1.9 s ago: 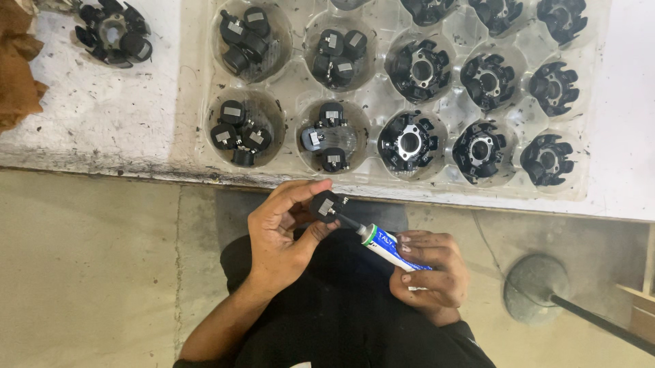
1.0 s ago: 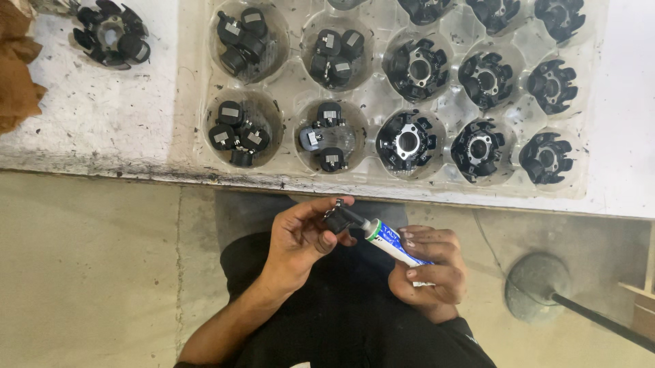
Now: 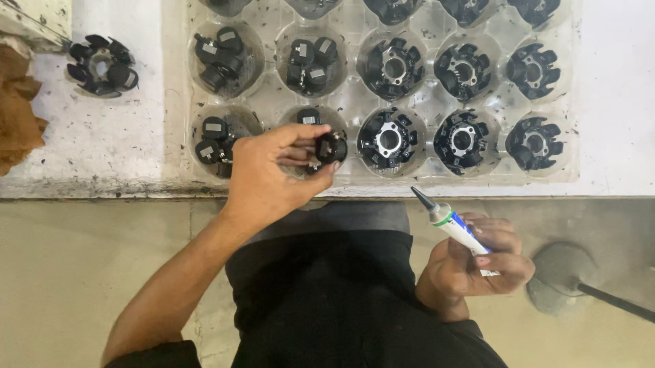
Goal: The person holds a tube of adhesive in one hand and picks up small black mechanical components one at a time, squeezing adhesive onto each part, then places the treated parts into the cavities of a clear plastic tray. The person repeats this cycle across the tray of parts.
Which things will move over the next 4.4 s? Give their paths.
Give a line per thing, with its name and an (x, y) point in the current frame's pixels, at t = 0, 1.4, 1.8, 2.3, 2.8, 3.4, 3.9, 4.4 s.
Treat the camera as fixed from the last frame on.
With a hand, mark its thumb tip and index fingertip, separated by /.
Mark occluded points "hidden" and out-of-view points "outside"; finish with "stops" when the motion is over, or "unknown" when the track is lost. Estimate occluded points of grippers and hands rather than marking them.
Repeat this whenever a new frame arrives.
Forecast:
white and blue adhesive tube: (460, 231) (452, 222) (445, 214) (433, 214) (392, 225) (371, 237) stops
small black labeled component: (214, 128) (214, 128) (214, 128) (222, 130) (271, 205) (295, 216) (300, 215) (300, 214)
left hand: (331, 170)/(325, 135) (280, 127)/(272, 106) (199, 131)/(225, 112) (213, 130)/(222, 120) (290, 215)/(262, 179) (303, 223)/(291, 196) (310, 228)/(300, 196) (310, 227)/(298, 193)
right hand: (458, 256)/(489, 255) (451, 226)/(475, 243) (443, 219)/(470, 236) (433, 221)/(460, 237) (388, 235)/(423, 240) (369, 238)/(400, 249) (380, 242)/(396, 257) (377, 240)/(396, 258)

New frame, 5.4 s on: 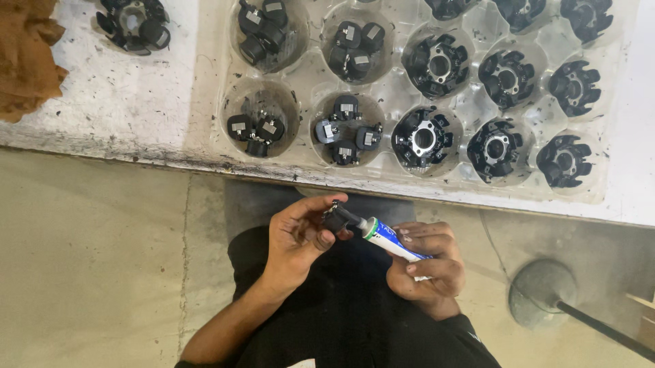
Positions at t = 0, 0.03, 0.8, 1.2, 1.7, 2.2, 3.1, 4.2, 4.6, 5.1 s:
white and blue adhesive tube: (390, 240) (390, 240) (408, 237) (408, 228) (402, 225) (400, 218) (403, 220) (383, 241) (385, 242) (388, 240)
small black labeled component: (335, 218) (335, 218) (322, 213) (246, 85) (256, 95) stops
small black labeled component: (270, 129) (270, 129) (270, 129) (270, 129) (270, 129) (270, 129) (255, 199) (323, 206) stops
left hand: (332, 236)/(338, 200) (331, 235)/(338, 201) (321, 224)/(319, 189) (241, 102)/(243, 66) (241, 103)/(257, 86) (279, 130)/(244, 103) (278, 211)/(243, 169) (328, 220)/(322, 185) (330, 219)/(323, 183) (334, 223)/(325, 185)
right hand: (393, 244)/(418, 260) (393, 243)/(418, 260) (405, 238)/(436, 253) (405, 230)/(435, 248) (401, 226)/(425, 242) (398, 221)/(423, 236) (401, 227)/(435, 234) (393, 240)/(411, 264) (391, 244)/(412, 265) (391, 242)/(418, 261)

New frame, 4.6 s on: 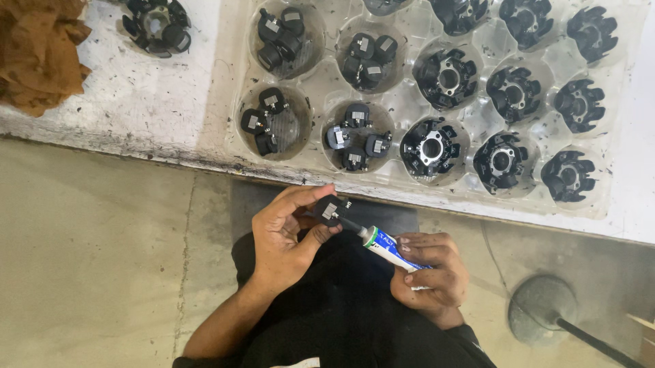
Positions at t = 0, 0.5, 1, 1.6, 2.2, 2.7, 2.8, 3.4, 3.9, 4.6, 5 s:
white and blue adhesive tube: (389, 248) (393, 246) (397, 245) (395, 247) (429, 248) (417, 241) (417, 241) (415, 237) (413, 230) (396, 244) (381, 243)
small black labeled component: (329, 210) (329, 212) (344, 221) (339, 223) (282, 136) (291, 133) (291, 130) (297, 128) stops
small black labeled component: (266, 144) (266, 144) (266, 144) (266, 144) (266, 144) (266, 144) (266, 144) (262, 143) (264, 177) (317, 212) (318, 208)
left hand: (336, 224)/(331, 188) (340, 228)/(332, 190) (340, 239)/(345, 203) (323, 234)/(344, 209) (279, 150)/(269, 117) (293, 147)/(283, 119) (295, 145)/(286, 116) (281, 146)/(246, 125) (260, 177)/(261, 156) (325, 220)/(314, 190) (322, 220)/(318, 186)
right hand: (395, 251)/(415, 273) (395, 249)/(421, 268) (397, 246)/(426, 265) (399, 245)/(422, 267) (428, 256)/(456, 268) (414, 247)/(444, 262) (414, 247)/(443, 262) (413, 242)/(441, 256) (410, 237)/(440, 245) (389, 246)/(421, 260) (382, 242)/(409, 263)

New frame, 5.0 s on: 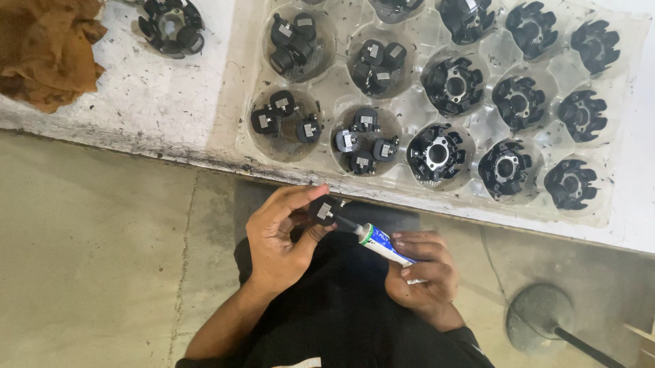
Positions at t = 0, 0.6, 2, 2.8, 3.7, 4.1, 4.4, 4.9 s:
white and blue adhesive tube: (385, 246) (387, 248) (393, 244) (407, 242) (406, 235) (410, 229) (400, 224) (394, 246)
small black labeled component: (325, 210) (329, 208) (342, 221) (280, 148) stops
small black labeled component: (264, 122) (264, 122) (264, 122) (264, 122) (260, 118) (246, 114) (281, 199) (331, 208)
left hand: (328, 222)/(325, 188) (334, 224)/(329, 186) (327, 229)/(346, 208) (292, 153)/(260, 145) (255, 138)/(255, 104) (242, 129)/(234, 98) (282, 213)/(278, 171) (331, 219)/(332, 185)
right hand: (386, 245)/(413, 267) (393, 244)/(413, 269) (397, 242)/(420, 267) (405, 247)/(433, 263) (403, 237)/(428, 255) (409, 233)/(434, 250) (399, 233)/(429, 244) (394, 245)/(421, 266)

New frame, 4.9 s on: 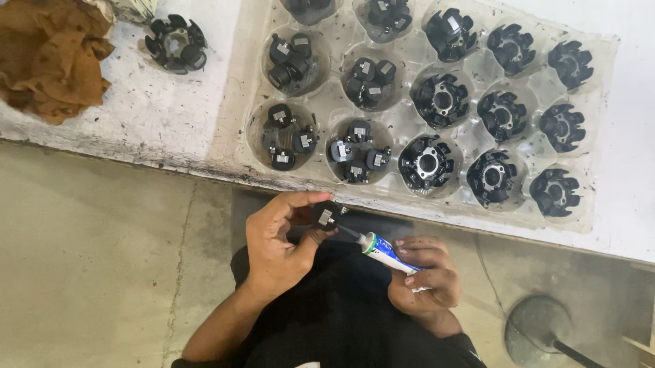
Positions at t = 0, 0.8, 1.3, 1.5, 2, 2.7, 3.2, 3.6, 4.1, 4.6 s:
white and blue adhesive tube: (388, 255) (389, 254) (392, 250) (415, 250) (395, 246) (407, 243) (425, 243) (430, 240) (437, 242) (440, 245)
small black labeled component: (326, 216) (330, 212) (340, 217) (341, 222) (344, 225) (324, 206) (252, 130) (264, 139) (268, 137) (275, 135)
left hand: (326, 228)/(327, 195) (334, 228)/(332, 191) (343, 232)/(342, 197) (334, 239)/(340, 203) (332, 242)/(342, 207) (319, 213)/(316, 183) (256, 149)/(243, 125) (253, 150)/(242, 138) (375, 97)/(362, 75) (390, 88)/(386, 65)
right hand: (388, 253)/(415, 274) (396, 252)/(413, 277) (391, 248)/(422, 267) (410, 251)/(439, 268) (397, 245)/(422, 267) (402, 242)/(434, 264) (421, 245)/(448, 263) (424, 242)/(453, 262) (434, 246)/(457, 268) (438, 248)/(459, 269)

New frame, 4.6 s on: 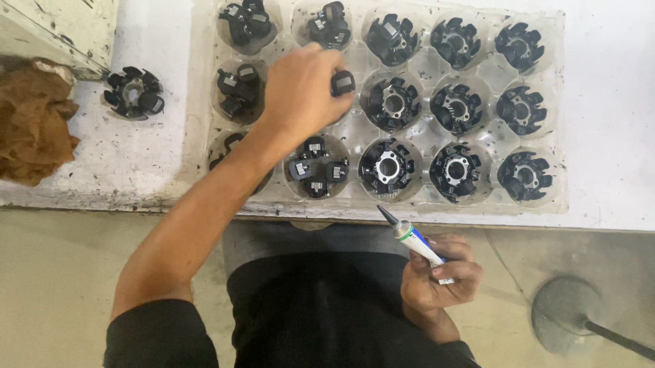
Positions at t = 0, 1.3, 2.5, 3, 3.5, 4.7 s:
white and blue adhesive tube: (420, 244) (391, 258) (394, 256) (392, 254) (433, 252) (416, 243)
small black labeled component: (343, 83) (331, 220) (341, 234) (336, 234) (324, 116) (340, 96)
left hand: (348, 98)/(339, 78) (333, 235)/(334, 198) (338, 248)/(345, 217) (327, 243)/(344, 220) (328, 137)/(321, 105) (288, 91)/(322, 79)
right hand: (417, 248)/(442, 266) (401, 255)/(418, 280) (397, 258)/(422, 276) (396, 254)/(419, 276) (426, 251)/(457, 273) (414, 248)/(439, 265)

